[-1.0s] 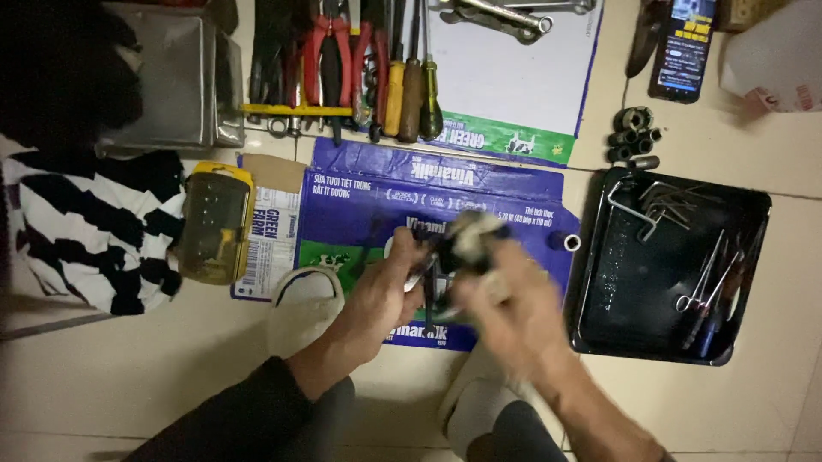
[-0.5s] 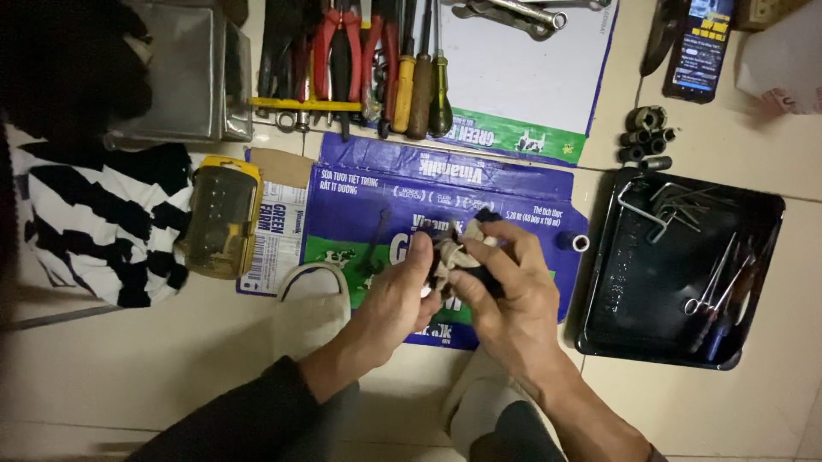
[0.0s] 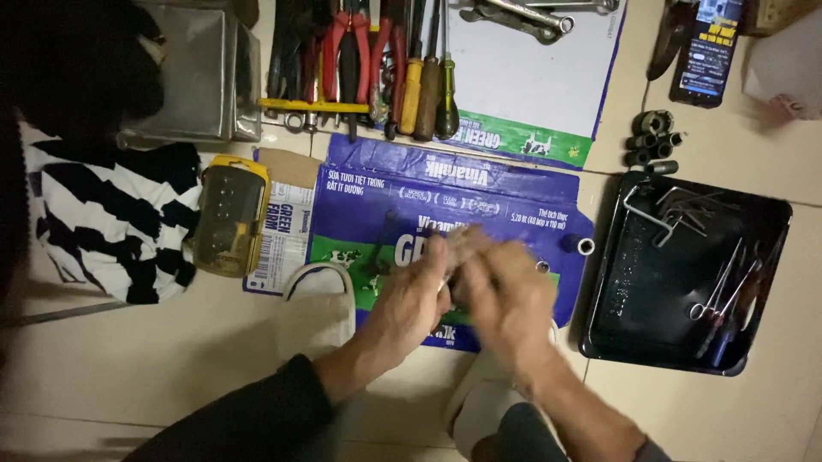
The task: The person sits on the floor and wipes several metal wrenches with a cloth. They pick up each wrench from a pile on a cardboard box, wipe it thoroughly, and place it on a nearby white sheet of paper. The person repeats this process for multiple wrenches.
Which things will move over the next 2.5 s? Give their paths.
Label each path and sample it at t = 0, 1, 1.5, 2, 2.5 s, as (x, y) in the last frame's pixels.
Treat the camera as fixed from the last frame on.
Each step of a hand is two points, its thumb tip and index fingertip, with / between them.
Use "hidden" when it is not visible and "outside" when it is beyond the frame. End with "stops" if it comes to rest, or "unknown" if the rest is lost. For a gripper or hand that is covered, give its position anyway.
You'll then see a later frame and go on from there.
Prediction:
small black and white rag: (467, 257) (490, 276) (499, 282) (529, 249) (482, 252)
small metal wrench: hidden hidden (454, 293) (439, 265) (449, 267)
left hand: (433, 234)/(446, 307) (451, 250)/(435, 313) (453, 268)/(444, 308) (431, 259)/(446, 284) (437, 267)/(454, 266)
right hand: (458, 257)/(457, 248) (466, 280)/(468, 246) (487, 261)/(487, 252) (548, 218)/(537, 209) (466, 256)/(475, 243)

